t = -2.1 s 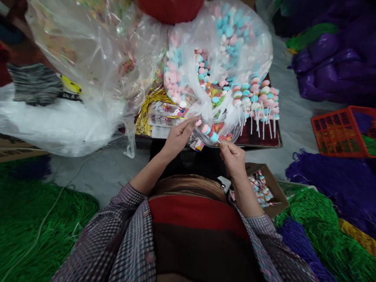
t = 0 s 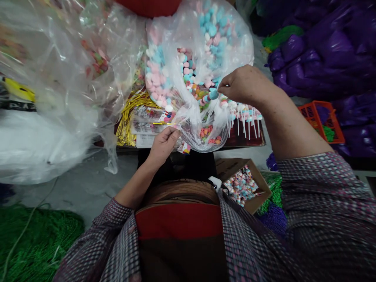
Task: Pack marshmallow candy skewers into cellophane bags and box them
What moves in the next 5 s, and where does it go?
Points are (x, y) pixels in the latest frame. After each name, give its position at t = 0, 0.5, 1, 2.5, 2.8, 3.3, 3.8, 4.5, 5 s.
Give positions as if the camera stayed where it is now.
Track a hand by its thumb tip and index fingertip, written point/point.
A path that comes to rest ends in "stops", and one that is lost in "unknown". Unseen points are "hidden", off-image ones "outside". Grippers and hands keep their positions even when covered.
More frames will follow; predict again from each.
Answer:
pastel marshmallow skewer: (209, 96) (212, 96) (224, 115) (204, 140) (196, 142) (193, 145) (191, 138) (187, 128) (182, 136)
printed cellophane bag: (178, 141) (173, 133) (179, 131) (173, 135) (172, 133) (176, 137) (180, 129) (185, 124) (178, 128)
left hand: (181, 131)/(178, 137) (171, 121)/(170, 129) (172, 126)/(166, 131) (170, 123)/(168, 134) (172, 124)/(170, 133) (178, 130)/(173, 131) (149, 112)/(181, 112) (197, 129)/(196, 130) (172, 100)/(183, 100)
right hand: (222, 87)/(220, 89) (224, 93)/(225, 96) (234, 130)/(230, 134) (224, 150)/(220, 150) (215, 154)/(210, 152) (214, 153)/(211, 153) (205, 152)/(199, 153) (199, 155)/(191, 155) (194, 160)/(186, 156)

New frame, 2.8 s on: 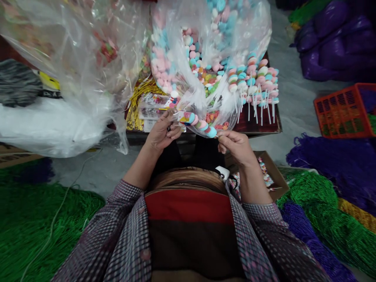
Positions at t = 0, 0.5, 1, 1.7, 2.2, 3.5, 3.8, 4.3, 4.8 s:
pastel marshmallow skewer: (200, 125) (197, 128) (192, 117) (189, 110) (185, 117) (189, 114) (189, 104) (214, 127) (197, 111)
printed cellophane bag: (176, 117) (179, 120) (178, 104) (186, 103) (180, 108) (186, 106) (188, 101) (215, 123) (197, 109)
left hand: (176, 107)/(174, 117) (181, 113)/(177, 115) (146, 82)/(180, 88) (197, 107)/(198, 111) (172, 76)/(185, 80) (192, 106)/(197, 107) (203, 111)/(204, 114) (214, 143)/(206, 155) (190, 125)/(189, 136)
right hand: (219, 137)/(215, 137) (218, 136)/(216, 137) (208, 133)/(204, 137) (202, 137)/(195, 139) (197, 142)/(190, 141) (199, 137)/(192, 125) (196, 138)/(190, 138) (215, 125)/(197, 110) (186, 117)/(185, 105)

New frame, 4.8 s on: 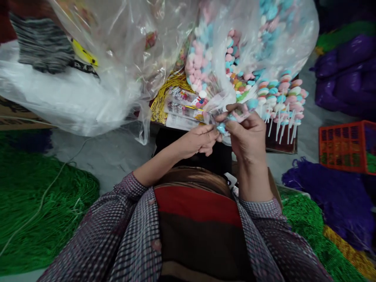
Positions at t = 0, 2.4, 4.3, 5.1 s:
pastel marshmallow skewer: (236, 117) (164, 88) (213, 107) (204, 81)
printed cellophane bag: (237, 115) (164, 85) (215, 105) (205, 79)
gold twist tie: hidden (194, 88) (200, 121) (195, 100)
left hand: (225, 129)/(216, 140) (168, 96)/(170, 108) (199, 115)/(194, 130) unknown
right hand: (228, 121)/(222, 108) (193, 86)/(194, 93) (200, 122)/(198, 119) (198, 103)/(197, 110)

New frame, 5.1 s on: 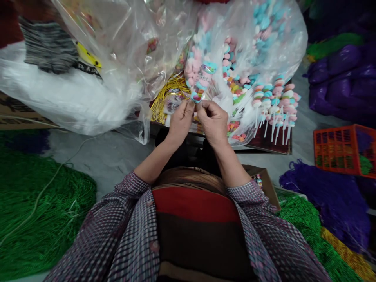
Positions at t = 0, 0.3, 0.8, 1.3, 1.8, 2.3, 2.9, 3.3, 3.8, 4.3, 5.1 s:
pastel marshmallow skewer: (202, 83) (200, 90) (180, 93) (205, 138) (215, 158) (262, 181) hidden hidden hidden hidden hidden
printed cellophane bag: (203, 81) (202, 87) (179, 90) (205, 140) (214, 159) (260, 180) hidden hidden hidden hidden hidden
gold twist tie: (194, 101) (195, 106) (194, 117) (206, 116) hidden hidden hidden hidden hidden hidden hidden
printed cellophane bag: hidden hidden hidden hidden (188, 102) (198, 103) (193, 100) (202, 97) (217, 109) (231, 120) (238, 123)
right hand: (197, 104)/(195, 110) (195, 106)/(197, 114) (195, 112)/(196, 116) (205, 116)/(209, 124) (223, 146)/(222, 148) (277, 183)/(277, 187) (254, 158)/(249, 157) (201, 104)/(202, 105) (211, 104)/(216, 115) (233, 116)/(232, 120) (249, 111)/(238, 131)

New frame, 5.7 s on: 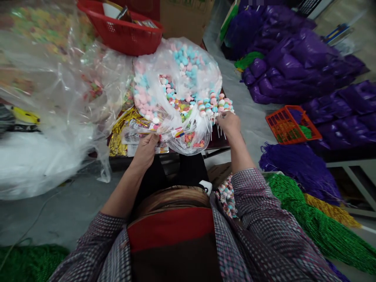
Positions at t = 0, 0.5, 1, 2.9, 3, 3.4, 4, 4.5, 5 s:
printed cellophane bag: (157, 136) (158, 133) (153, 134) (148, 132) (146, 131) (149, 134) (154, 138) (156, 143) (157, 142)
pastel marshmallow skewer: hidden (228, 103) (207, 103) hidden (201, 100) (202, 117) (191, 135) (190, 144) (197, 115)
left hand: (159, 132)/(159, 141) (151, 132)/(148, 143) (147, 133)/(147, 144) (141, 131)/(144, 142) (138, 127)/(142, 141) (140, 125)/(145, 142) (149, 131)/(148, 146) (153, 133)/(148, 146) (154, 131)/(148, 145)
right hand: (219, 117)/(221, 116) (233, 113)/(228, 114) (215, 104)/(212, 105) unknown

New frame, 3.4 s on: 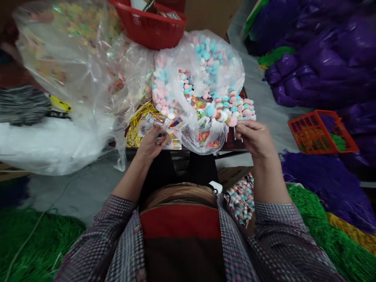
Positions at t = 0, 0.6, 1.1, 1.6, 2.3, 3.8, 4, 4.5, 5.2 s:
printed cellophane bag: (166, 128) (170, 132) (172, 138) (173, 136) (182, 139) (176, 140) (176, 143) (178, 141) (175, 134)
pastel marshmallow skewer: (221, 116) (207, 133) (205, 143) (217, 113) (179, 116) (204, 149) (202, 149) (197, 146) (197, 144)
left hand: (158, 119)/(160, 136) (166, 126)/(162, 141) (169, 129)/(163, 141) (170, 126)/(163, 140) (177, 136)/(175, 145) (174, 131)/(166, 141) (177, 136)/(166, 145) (179, 136)/(168, 143) (169, 121)/(184, 132)
right hand: (234, 126)/(235, 126) (226, 140)/(225, 137) (226, 144)/(223, 143) (230, 136)/(225, 137) (199, 138)/(196, 138) (227, 156)/(225, 157) (222, 154)/(220, 153) (214, 152)/(214, 153) (211, 153)/(210, 154)

